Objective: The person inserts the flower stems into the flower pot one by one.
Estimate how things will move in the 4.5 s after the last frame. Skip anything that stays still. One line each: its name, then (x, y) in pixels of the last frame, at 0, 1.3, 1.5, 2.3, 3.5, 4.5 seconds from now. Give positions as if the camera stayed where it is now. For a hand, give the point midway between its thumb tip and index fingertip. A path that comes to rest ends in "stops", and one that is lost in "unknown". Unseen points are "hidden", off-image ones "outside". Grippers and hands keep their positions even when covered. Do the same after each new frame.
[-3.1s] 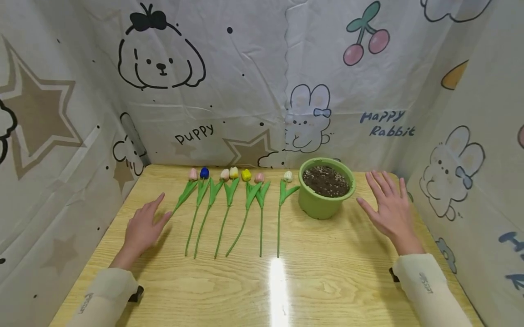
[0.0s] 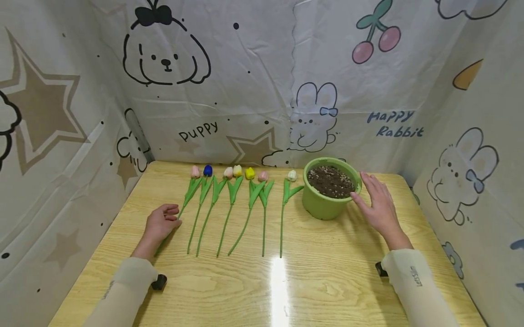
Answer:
pink artificial tulip: (187, 199) (190, 200) (191, 200) (191, 196) (221, 164) (254, 145)
left hand: (182, 212) (182, 212) (183, 211) (191, 209) (220, 187) (257, 169)

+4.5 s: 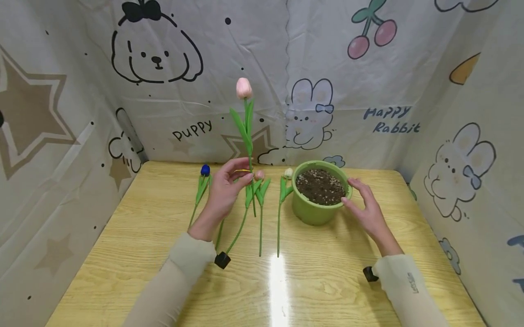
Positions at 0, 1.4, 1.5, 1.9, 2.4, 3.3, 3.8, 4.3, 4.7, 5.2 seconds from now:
pink artificial tulip: (249, 144) (306, 120) (310, 119) (324, 123) (332, 128) (334, 135) (335, 138) (336, 139) (340, 142) (344, 144)
left hand: (252, 168) (307, 141) (311, 140) (324, 142) (331, 147) (332, 153) (332, 156) (333, 158) (334, 159) (338, 162)

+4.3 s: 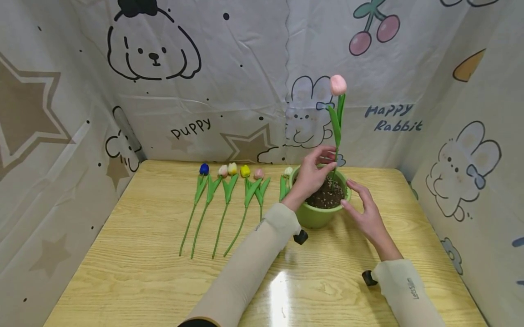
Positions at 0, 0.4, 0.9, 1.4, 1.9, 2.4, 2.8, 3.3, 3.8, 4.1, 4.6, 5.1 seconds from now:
pink artificial tulip: (337, 138) (341, 140) (345, 143) (346, 143) (347, 143) (349, 146) (352, 150) (351, 149) (353, 151) (352, 151) (353, 151) (351, 147)
left hand: (334, 157) (335, 158) (339, 161) (339, 162) (340, 164) (341, 166) (343, 170) stops

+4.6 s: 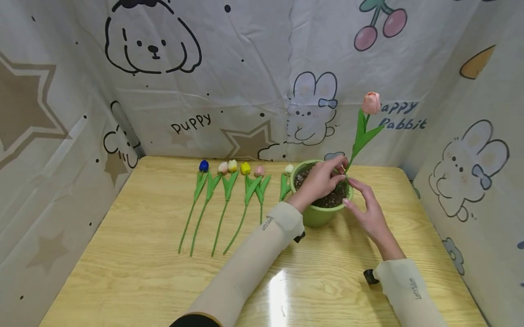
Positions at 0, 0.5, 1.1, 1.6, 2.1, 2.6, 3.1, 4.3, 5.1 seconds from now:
left hand: (344, 172) (343, 169) (343, 167) (333, 160) (302, 157) (247, 174) (202, 192) (192, 208) (196, 209)

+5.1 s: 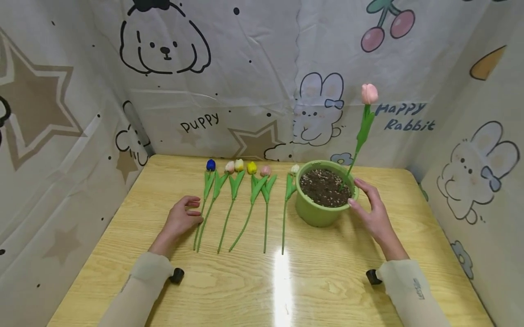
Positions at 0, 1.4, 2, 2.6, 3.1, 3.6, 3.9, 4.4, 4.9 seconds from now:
blue artificial tulip: (206, 195) (207, 197) (200, 190) (205, 178) (218, 169) (230, 162) (240, 159) (261, 148) (277, 139)
left hand: (202, 207) (202, 212) (199, 206) (205, 199) (217, 192) (230, 185) (240, 182) (259, 173) (275, 163)

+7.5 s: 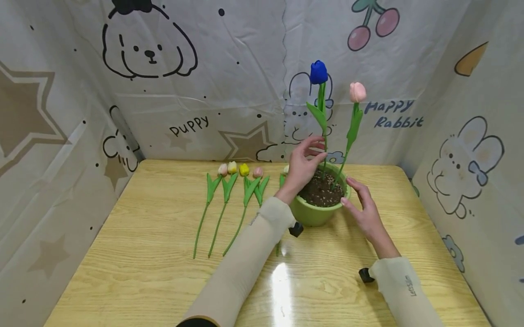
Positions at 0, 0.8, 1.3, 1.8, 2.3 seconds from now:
blue artificial tulip: (324, 128) (332, 130) (331, 128) (334, 130) (338, 134)
left hand: (324, 146) (329, 149) (329, 149) (330, 152) (331, 155)

